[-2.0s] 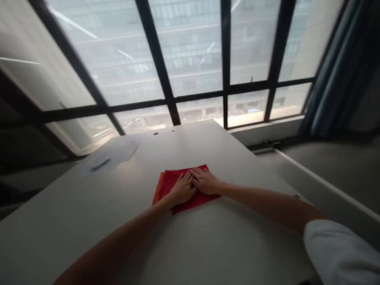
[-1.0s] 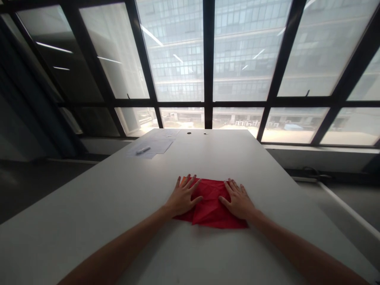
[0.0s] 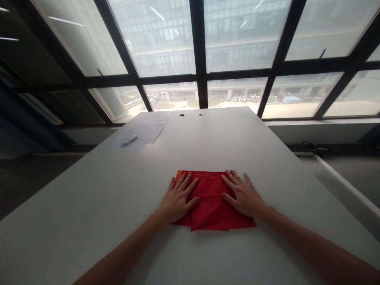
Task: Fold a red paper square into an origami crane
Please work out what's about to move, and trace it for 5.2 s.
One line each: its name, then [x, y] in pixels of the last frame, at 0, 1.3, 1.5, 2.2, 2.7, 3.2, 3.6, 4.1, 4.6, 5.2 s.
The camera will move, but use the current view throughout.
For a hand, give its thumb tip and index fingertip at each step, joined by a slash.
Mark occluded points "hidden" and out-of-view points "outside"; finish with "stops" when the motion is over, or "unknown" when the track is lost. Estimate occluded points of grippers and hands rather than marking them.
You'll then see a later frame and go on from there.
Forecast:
red paper square: [218, 201] [218, 193] [218, 192] [213, 168] [211, 169] [210, 169] [211, 167] [211, 164] [213, 161] [214, 166]
stack of red and orange paper sheets: [191, 197] [154, 217] [137, 206] stops
left hand: [198, 199]/[198, 179] [162, 192]/[163, 174] [187, 153]/[189, 146] [213, 170]/[214, 157] [210, 171]/[211, 157] [209, 170]/[209, 156] [208, 170]/[208, 156] [201, 159]/[204, 160] [187, 150]/[188, 145] [210, 170]/[214, 158]

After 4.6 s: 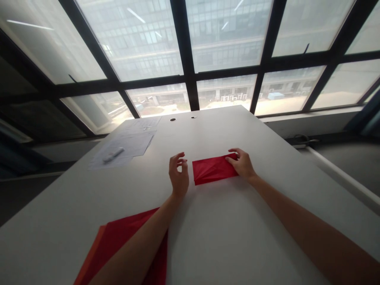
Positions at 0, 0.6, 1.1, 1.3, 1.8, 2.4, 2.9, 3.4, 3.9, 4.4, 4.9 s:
red paper square: [215, 169] [218, 174] [216, 175] [215, 168] [215, 169] [215, 167] [212, 159] [212, 158] [216, 169] stops
left hand: [185, 160]/[186, 154] [213, 179]/[216, 165] [214, 179]/[209, 163] [200, 170]/[198, 159] [216, 178]/[214, 166] [212, 174]/[209, 163] [194, 159]/[196, 168] [195, 165]/[197, 157] [196, 159]/[198, 158] [198, 162]/[199, 160] [178, 157]/[181, 151]
right hand: [226, 156]/[227, 151] [213, 175]/[206, 163] [220, 173]/[221, 159] [225, 167]/[229, 154] [215, 173]/[214, 159] [222, 167]/[219, 154] [228, 152]/[238, 142] [227, 155]/[225, 151] [235, 160]/[228, 161] [236, 159]/[231, 161] [230, 157]/[228, 163]

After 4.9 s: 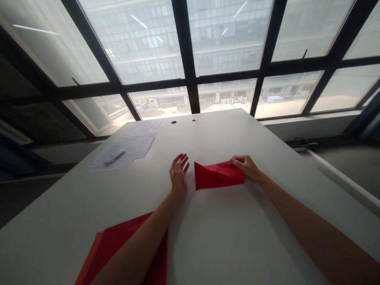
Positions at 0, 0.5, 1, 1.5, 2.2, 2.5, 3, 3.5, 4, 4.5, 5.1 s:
red paper square: [218, 175] [217, 175] [217, 172] [215, 174] [216, 170] [211, 163] [220, 169] [218, 176] [220, 178] stops
left hand: [180, 160]/[183, 154] [206, 172]/[210, 165] [215, 182]/[215, 167] [217, 183]/[202, 165] [204, 167]/[204, 177] [190, 160]/[193, 170] [196, 165]/[195, 158] [216, 182]/[215, 168] stops
right hand: [231, 160]/[229, 166] [230, 168]/[224, 167] [211, 178]/[208, 165] [223, 173]/[221, 161] [228, 159]/[231, 149] [227, 158]/[234, 147] [234, 157]/[233, 153] [218, 174]/[213, 162] [229, 163]/[229, 156] stops

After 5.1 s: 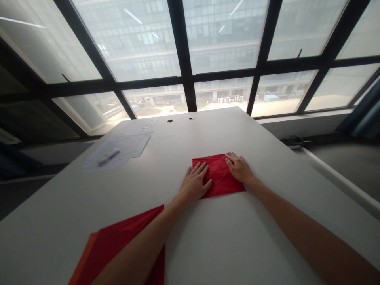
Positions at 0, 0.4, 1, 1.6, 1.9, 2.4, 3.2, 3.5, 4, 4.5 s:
right hand: [227, 160]/[224, 155] [226, 160]/[224, 155] [220, 168]/[213, 157] [233, 160]/[230, 153] [227, 161]/[228, 153] [230, 159]/[227, 158] [228, 181]/[223, 174] [224, 185]/[224, 185] [242, 163]/[240, 168] [231, 177]/[226, 168]

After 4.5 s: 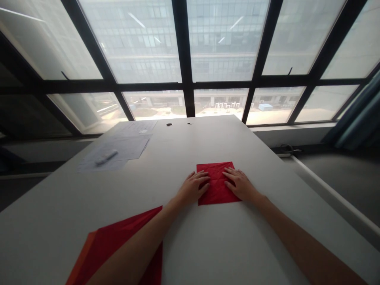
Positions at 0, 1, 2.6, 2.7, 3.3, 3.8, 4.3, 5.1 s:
red paper square: [217, 183] [218, 191] [217, 185] [217, 187] [218, 185] [215, 188] stops
left hand: [209, 185]/[213, 178] [203, 182]/[205, 180] [200, 175]/[203, 169] [207, 183]/[210, 173] [206, 185]/[212, 176] [199, 181]/[204, 183] [210, 190]/[209, 175] [208, 186]/[213, 182]
right hand: [226, 181]/[221, 172] [231, 175]/[230, 167] unknown

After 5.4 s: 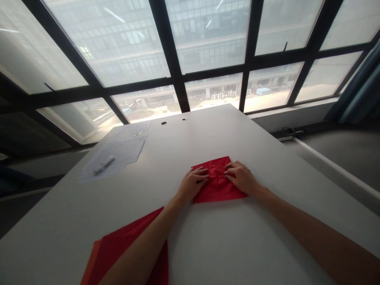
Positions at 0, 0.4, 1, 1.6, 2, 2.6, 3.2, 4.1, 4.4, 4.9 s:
red paper square: [216, 180] [216, 181] [215, 180] [217, 175] [218, 175] [217, 177] [219, 181] [217, 187] [216, 189] [217, 182]
left hand: [208, 179]/[212, 176] [207, 177]/[211, 176] [201, 175]/[207, 176] [213, 190]/[210, 179] [211, 187]/[209, 176] [209, 180]/[210, 173] [208, 179]/[209, 179] [213, 173]/[213, 176] [212, 175]/[212, 175] [208, 174]/[212, 173]
right hand: [225, 175]/[223, 176] [228, 172]/[228, 175] [227, 171]/[226, 174] [229, 169]/[227, 172] [229, 170]/[229, 172] [229, 169]/[225, 166] [226, 170]/[222, 172] [218, 172]/[217, 172] [217, 172]/[216, 175] [218, 165]/[218, 172]

